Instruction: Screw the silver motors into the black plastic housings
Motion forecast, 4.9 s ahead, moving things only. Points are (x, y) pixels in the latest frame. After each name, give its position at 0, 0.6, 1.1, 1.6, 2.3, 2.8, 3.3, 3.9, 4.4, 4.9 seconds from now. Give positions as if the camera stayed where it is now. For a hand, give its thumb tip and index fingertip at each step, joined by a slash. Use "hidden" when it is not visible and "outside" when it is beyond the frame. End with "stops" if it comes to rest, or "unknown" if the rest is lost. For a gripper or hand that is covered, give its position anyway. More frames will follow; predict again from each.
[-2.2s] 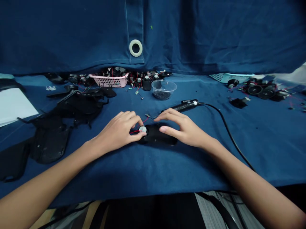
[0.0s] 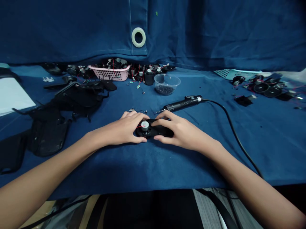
left hand: (148, 141)/(150, 121) (147, 130)/(149, 125) (146, 130)/(149, 126) (150, 138)/(154, 121) (147, 130)/(150, 125) (145, 129)/(148, 125) (145, 130)/(148, 126) (144, 139)/(151, 117) (143, 140)/(151, 122) (144, 142)/(150, 118)
right hand: (157, 138)/(152, 127) (154, 138)/(151, 125) (155, 138)/(151, 127) (156, 137)/(151, 125) (157, 139)/(153, 129) (163, 139)/(149, 133) (162, 141)/(149, 133) (157, 139)/(147, 134) (157, 141)/(147, 134) (158, 141)/(150, 136)

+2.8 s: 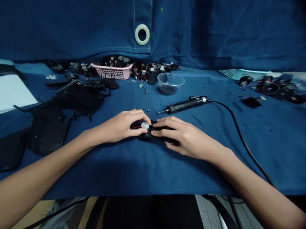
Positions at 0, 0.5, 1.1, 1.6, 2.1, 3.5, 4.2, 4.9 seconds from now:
black corded electric screwdriver: (186, 104) (186, 104) (186, 104) (186, 104) (186, 104) (186, 104) (186, 104) (191, 100)
left hand: (147, 130)/(150, 126) (147, 131)/(150, 127) (145, 140)/(153, 118) (145, 142)/(153, 123) (146, 144)/(152, 118) (147, 130)/(149, 126) (174, 113)/(169, 108) (184, 97)/(171, 99)
right hand: (166, 141)/(151, 134) (164, 143)/(151, 135) (159, 141)/(148, 135) (159, 143)/(149, 135) (161, 143)/(151, 137) (162, 142)/(151, 137) (192, 104)/(189, 107) (183, 95)/(184, 99)

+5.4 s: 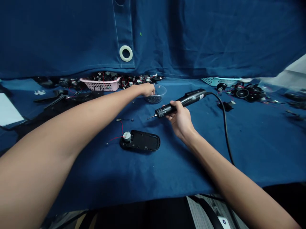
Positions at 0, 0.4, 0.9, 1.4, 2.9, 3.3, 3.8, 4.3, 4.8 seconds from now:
black corded electric screwdriver: (181, 104) (182, 104) (184, 103) (183, 105) (167, 111) (165, 111) (162, 112) stops
tiny black screw: hidden hidden hidden hidden (147, 119) (145, 118) (143, 118) stops
left hand: (152, 96)/(154, 96) (151, 99)/(152, 98) (152, 97)/(152, 97) (152, 97)/(153, 96) (140, 122)/(144, 120) (141, 121)/(144, 119) (139, 119)/(142, 118) (137, 119)/(139, 118) (139, 122)/(140, 119)
right hand: (172, 101)/(172, 104) (175, 102)/(174, 104) (177, 101)/(177, 103) (177, 102)/(176, 104) (167, 103)/(167, 108) (165, 102)/(164, 110) (163, 103)/(160, 110) stops

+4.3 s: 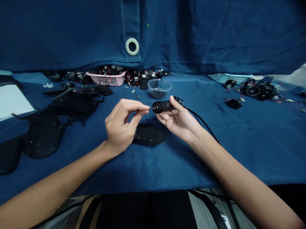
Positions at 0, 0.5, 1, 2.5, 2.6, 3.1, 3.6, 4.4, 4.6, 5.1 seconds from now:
tiny black screw: (149, 109) (150, 109) (150, 112) (149, 110) (149, 110) (149, 110) (147, 111) (148, 112) (149, 113) (149, 115)
left hand: (145, 110)/(148, 108) (147, 113)/(148, 109) (146, 112)/(153, 110) (147, 112)/(153, 108) (147, 112)/(153, 107) (148, 112)/(153, 108) (146, 113)/(146, 108) (144, 114)/(146, 113) (144, 113)/(146, 113) (144, 115)/(148, 116)

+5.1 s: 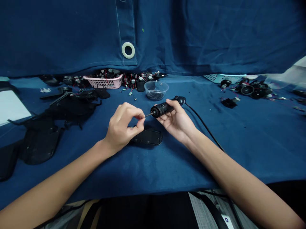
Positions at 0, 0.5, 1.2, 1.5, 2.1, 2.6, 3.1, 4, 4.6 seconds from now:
black corded electric screwdriver: (167, 107) (175, 101) (173, 102) (172, 102) (171, 103) (168, 106) stops
tiny black screw: (145, 117) (154, 138) (159, 150) (159, 150) (159, 150) (158, 145) (158, 143) (155, 139) (156, 137)
left hand: (140, 118)/(143, 118) (150, 138)/(150, 145) (156, 150)/(158, 158) (155, 151)/(158, 158) (153, 149)/(159, 155) (153, 142)/(157, 149) (154, 138)/(156, 145) (154, 141)/(154, 143) (153, 139)/(155, 140)
right hand: (166, 101)/(165, 105) (172, 99)/(167, 99) (171, 103)/(164, 102) (170, 103)/(164, 102) (169, 103)/(163, 103) (167, 103)/(161, 105) stops

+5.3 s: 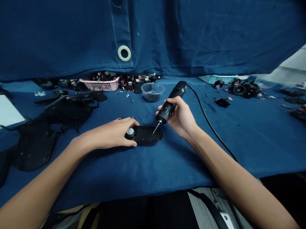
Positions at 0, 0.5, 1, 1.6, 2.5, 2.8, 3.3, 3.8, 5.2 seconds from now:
black oval plastic housing: (144, 135) (159, 131) (161, 132) (161, 132) (159, 132) (159, 133) (160, 133) (159, 132) (157, 134)
silver motor with red wire: (130, 132) (145, 130) stops
black corded electric screwdriver: (172, 102) (186, 87) (187, 82) (187, 82) (176, 104) (184, 91) (184, 83) (180, 71) (149, 75)
left hand: (137, 143)/(140, 128) (154, 141)/(152, 124) (155, 143)/(153, 125) (155, 143)/(153, 126) (151, 144)/(153, 126) (152, 144)/(152, 126) (152, 143)/(152, 126) (151, 144)/(151, 128) (151, 144)/(149, 126)
right hand: (169, 99)/(166, 102) (171, 96)/(174, 95) (164, 101)/(170, 96) (164, 102)/(169, 97) (173, 99)/(173, 102) (170, 96)/(172, 97) (164, 100)/(169, 97) (153, 108)/(158, 96) (139, 111)/(138, 94)

